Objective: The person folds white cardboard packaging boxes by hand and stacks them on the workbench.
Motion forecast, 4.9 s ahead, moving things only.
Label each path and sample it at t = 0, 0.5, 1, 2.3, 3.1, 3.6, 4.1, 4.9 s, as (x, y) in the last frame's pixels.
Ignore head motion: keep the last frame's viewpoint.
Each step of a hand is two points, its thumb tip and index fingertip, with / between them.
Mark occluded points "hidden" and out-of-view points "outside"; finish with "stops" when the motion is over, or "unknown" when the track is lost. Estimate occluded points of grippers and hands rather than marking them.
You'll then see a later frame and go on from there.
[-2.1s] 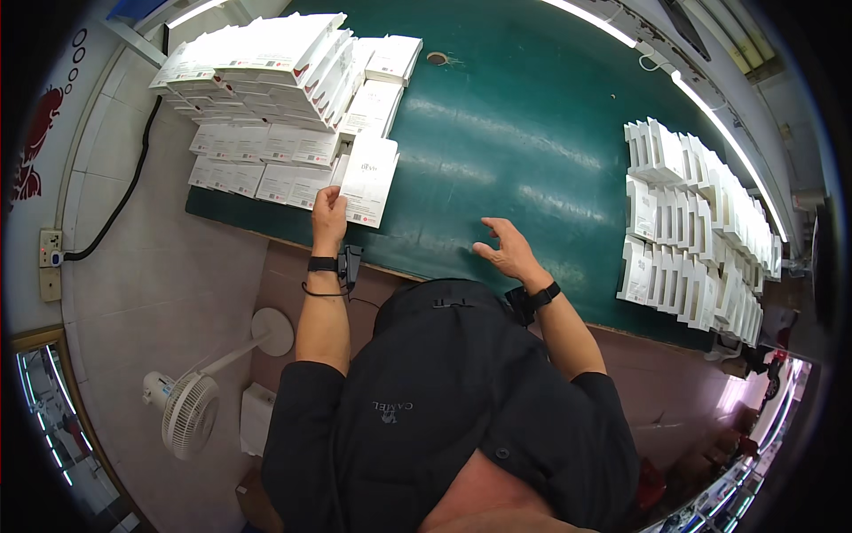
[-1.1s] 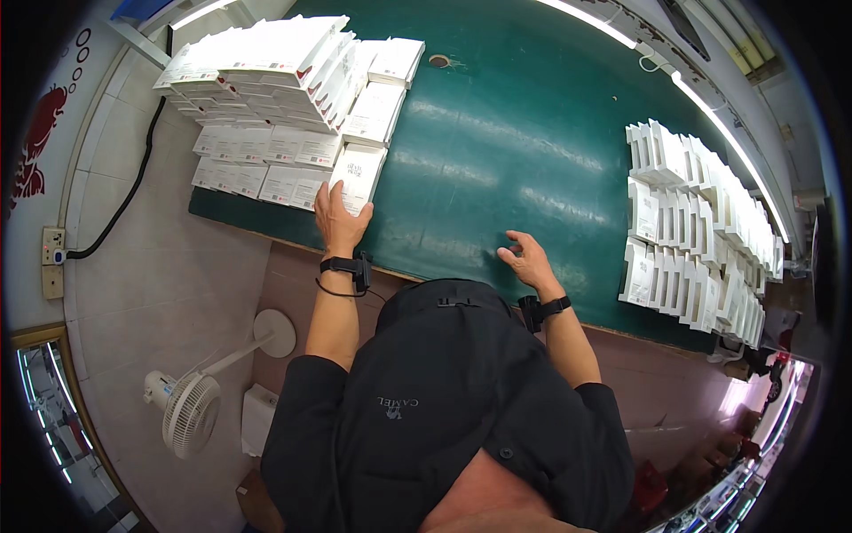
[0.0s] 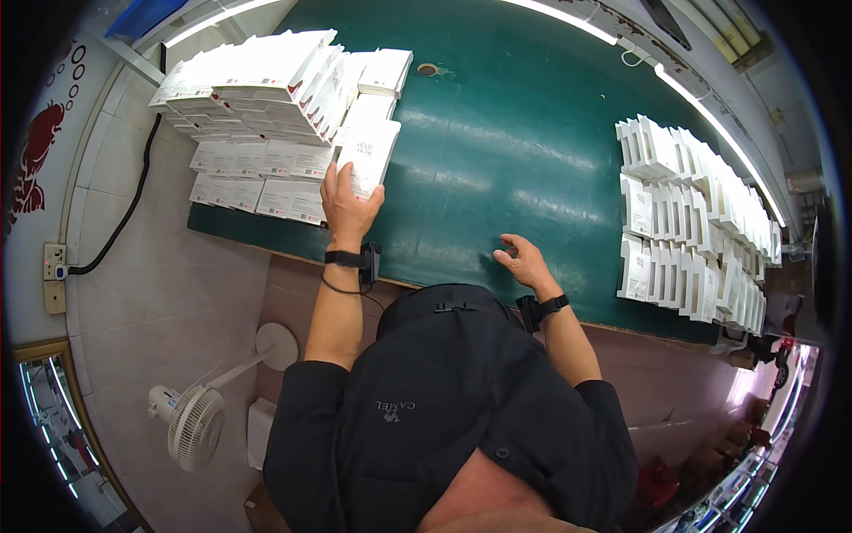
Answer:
white cardboard packaging box: (367, 157) (367, 118) (364, 109) hidden hidden hidden hidden hidden
white cardboard packaging box: (385, 69) (385, 69) (385, 69) (396, 63) (396, 57) (367, 94) (352, 106) (346, 108)
left hand: (377, 189)/(351, 165) (381, 140)/(358, 122) (382, 134)/(363, 116) (401, 74)/(380, 62) (404, 73)/(385, 58) (380, 118)/(357, 95) (368, 124)/(349, 108) (370, 139)/(359, 113)
right hand: (498, 255)/(504, 240) (510, 257)/(516, 244) (512, 253)/(517, 243) (521, 244)/(524, 237) (521, 249)/(525, 242) (519, 249)/(523, 240) (520, 257)/(524, 247) (607, 258)/(614, 257)

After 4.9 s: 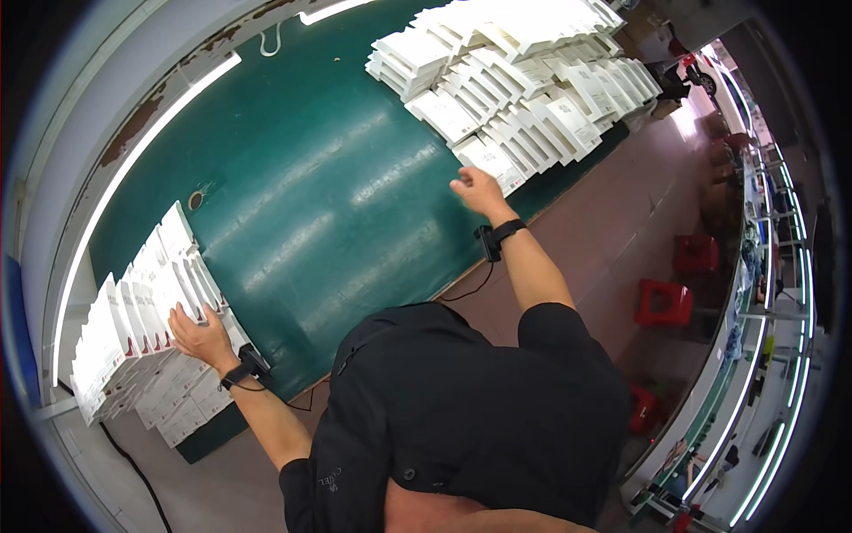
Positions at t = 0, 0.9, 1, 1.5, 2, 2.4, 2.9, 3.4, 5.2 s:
white cardboard packaging box: (490, 164) (478, 169) (471, 170) (340, 240) (297, 296) (297, 294) (290, 303) (283, 300) (275, 310)
left hand: (204, 309)/(180, 304) (282, 322)/(262, 314) (286, 323)/(266, 315) (323, 316)/(301, 302) (331, 317)/(294, 305) (336, 309)/(293, 307) (325, 327)/(286, 319) (319, 325)/(280, 314) (210, 309)/(182, 329)
right hand: (455, 186)/(462, 176) (483, 194)/(506, 177) (477, 198)/(498, 178) (362, 261)/(369, 226) (334, 310)/(321, 279) (351, 301)/(336, 281) (362, 278)/(354, 266) (365, 272)/(361, 262) unknown

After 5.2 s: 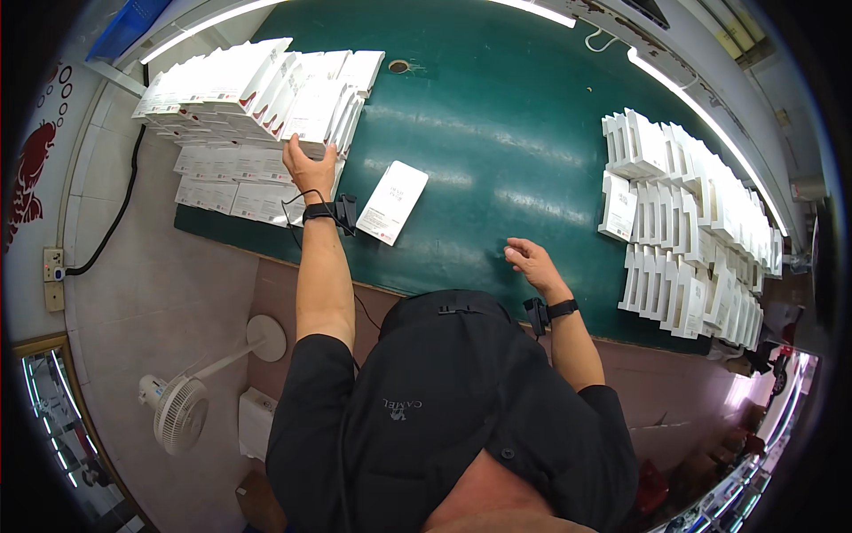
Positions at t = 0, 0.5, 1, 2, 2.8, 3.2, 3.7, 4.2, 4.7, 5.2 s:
white cardboard packaging box: hidden hidden hidden (317, 119) (449, 148) (464, 177) (470, 186) (480, 191) (475, 185) (424, 167)
white cardboard packaging box: (311, 112) (316, 110) (329, 110) (419, 136) stops
white cardboard packaging box: hidden hidden hidden hidden (330, 119) (332, 120) (341, 101) (346, 82) stops
left hand: (333, 147)/(295, 136) (333, 143)/(300, 134) (343, 141)/(313, 134) (336, 143)/(307, 133) (439, 192)/(413, 149) (339, 148)/(312, 138) (352, 132)/(326, 120) (354, 109)/(333, 100) (358, 111)/(335, 100) (427, 215)/(401, 177)

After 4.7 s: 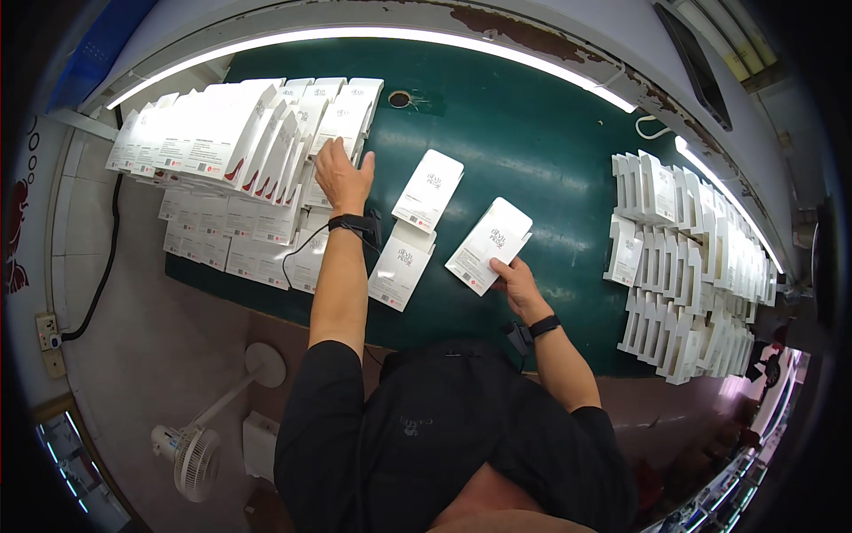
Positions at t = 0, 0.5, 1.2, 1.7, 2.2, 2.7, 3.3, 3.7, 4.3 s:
white cardboard packaging box: (489, 245) (438, 236) (319, 207) (318, 209) (318, 209) hidden hidden hidden hidden
white cardboard packaging box: (427, 189) (427, 189) (427, 189) (427, 189) (427, 189) (427, 189) (427, 189) (431, 187) (357, 161)
white cardboard packaging box: (401, 265) (401, 265) (401, 265) (401, 265) (425, 281) (332, 166) (319, 172) stops
left hand: (359, 156)/(333, 144) (440, 282)/(413, 243) (333, 235)/(307, 221) (384, 248)/(354, 229) (411, 301)/(401, 261) (339, 191)/(319, 166) (362, 187)/(344, 166) (439, 226)/(415, 194) (364, 202)/(332, 173)
right hand: (492, 262)/(489, 257) (441, 256)/(437, 246) (471, 272)/(466, 266) (474, 272)/(468, 270) unknown

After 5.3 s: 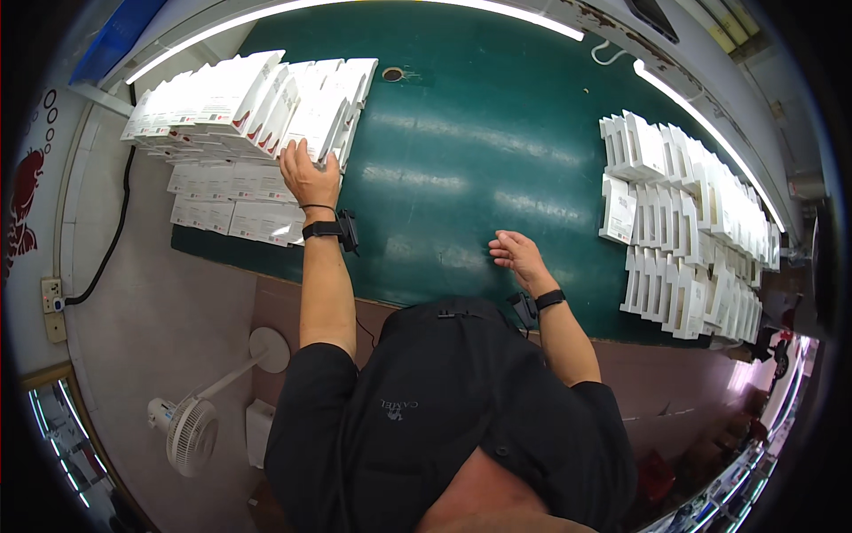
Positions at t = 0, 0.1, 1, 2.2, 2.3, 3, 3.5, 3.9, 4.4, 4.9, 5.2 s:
white cardboard packaging box: (618, 211) (618, 211) (618, 211) (554, 196) (543, 194) (431, 172) (405, 152) (316, 126) (302, 118) stops
left hand: (326, 158)/(304, 143) (332, 159)/(312, 144) (384, 204)/(385, 200) (430, 217)/(428, 214) (440, 219)/(438, 215) (416, 207)/(406, 187) (426, 210)/(374, 173) (335, 165)/(294, 141) (317, 155)/(290, 139) (331, 170)/(307, 153) (378, 202)/(363, 180)
right hand: (500, 235)/(494, 235) (504, 236)/(498, 235) (615, 231)/(608, 229) (550, 233)/(583, 215) (536, 232)/(569, 210) (459, 223)/(464, 192) (425, 205)/(424, 187) (445, 220)/(443, 210) (481, 230)/(479, 225) (583, 200)/(585, 194) (629, 170)/(649, 173)

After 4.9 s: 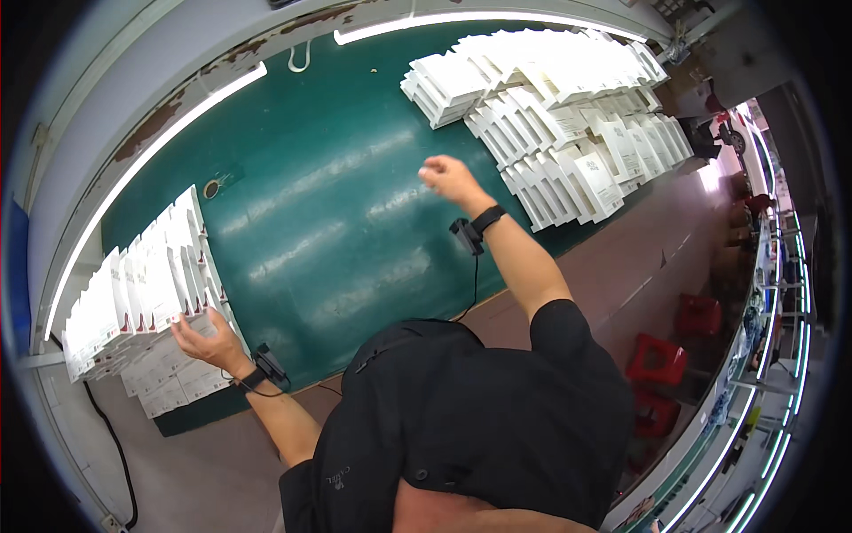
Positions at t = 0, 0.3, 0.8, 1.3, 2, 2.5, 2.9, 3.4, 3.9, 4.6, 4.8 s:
white cardboard packaging box: (451, 77) (451, 77) (451, 74) (450, 74) (449, 74) (451, 73) (436, 78) (279, 244) (259, 261) (162, 296) (152, 291)
left hand: (208, 312)/(183, 314) (256, 311)/(233, 304) (270, 317)/(250, 309) (276, 312)/(257, 305) (280, 310)/(261, 302) (282, 309)/(265, 300) (288, 305)/(271, 296) (318, 276)/(302, 267) (283, 311)/(252, 301) (196, 308)/(159, 325) (186, 306)/(154, 323)
right hand: (423, 174)/(425, 165) (452, 112)/(475, 98) (449, 99)/(477, 84) (447, 97)/(476, 87) (445, 100)/(474, 84) (444, 99)/(473, 82) (437, 106)/(465, 87) (324, 271)/(323, 227) (300, 279)/(293, 263) (288, 296)/(286, 282) (308, 285)/(307, 276)

